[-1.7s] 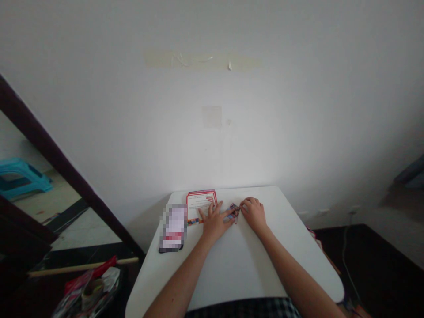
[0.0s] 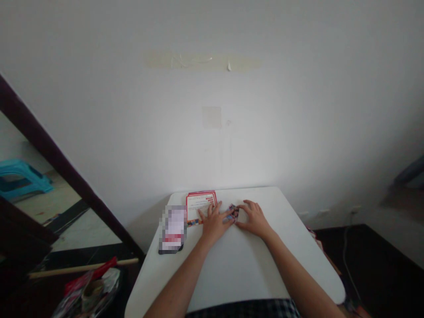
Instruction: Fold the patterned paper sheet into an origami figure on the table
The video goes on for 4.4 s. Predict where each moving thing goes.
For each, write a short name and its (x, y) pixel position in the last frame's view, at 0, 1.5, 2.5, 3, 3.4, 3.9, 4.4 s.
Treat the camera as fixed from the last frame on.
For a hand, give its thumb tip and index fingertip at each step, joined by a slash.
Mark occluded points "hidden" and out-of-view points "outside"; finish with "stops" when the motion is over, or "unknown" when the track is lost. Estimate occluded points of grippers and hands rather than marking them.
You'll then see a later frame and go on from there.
right hand: (238, 224)/(238, 207) (239, 217)/(235, 212) (237, 218)/(235, 217) (238, 221)/(237, 220) (241, 218)/(241, 219) stops

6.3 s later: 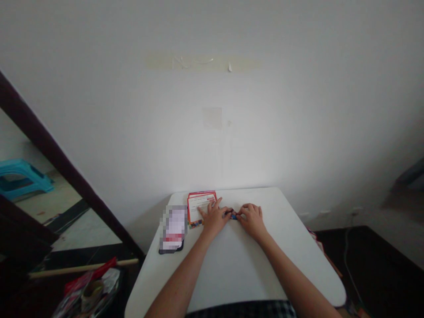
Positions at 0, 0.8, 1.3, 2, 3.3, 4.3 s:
right hand: (238, 216)/(238, 215) (237, 215)/(239, 216) (238, 216)/(235, 213) (238, 216)/(234, 214) (238, 209)/(237, 208) (240, 207)/(239, 206)

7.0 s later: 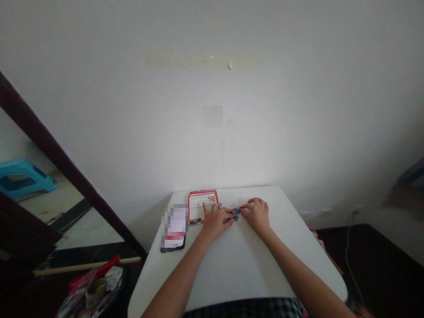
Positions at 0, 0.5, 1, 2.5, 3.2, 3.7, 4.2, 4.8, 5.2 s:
right hand: (242, 209)/(242, 208) (241, 213)/(242, 208) (239, 215)/(241, 208) (239, 218)/(242, 207) (242, 217)/(244, 206) (243, 214)/(245, 207) (245, 209)/(245, 206) stops

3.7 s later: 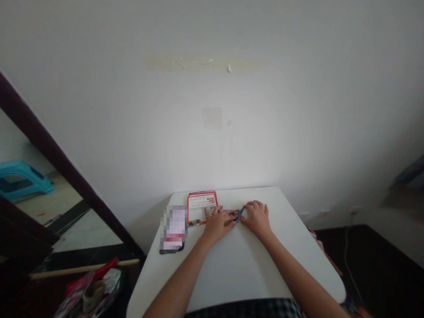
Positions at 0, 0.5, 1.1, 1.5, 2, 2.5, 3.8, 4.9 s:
left hand: (235, 223)/(238, 217) (235, 222)/(238, 217) (235, 223)/(238, 217) (233, 221)/(236, 215) (233, 220)/(236, 214) (231, 220)/(236, 214) (231, 220)/(234, 212) (225, 214)/(224, 207)
right hand: (242, 215)/(244, 208) (244, 210)/(245, 208) (247, 206)/(246, 206) (244, 208)/(242, 206) (242, 207)/(242, 206) (243, 207)/(243, 207) (238, 217)/(243, 206) (241, 214)/(244, 214)

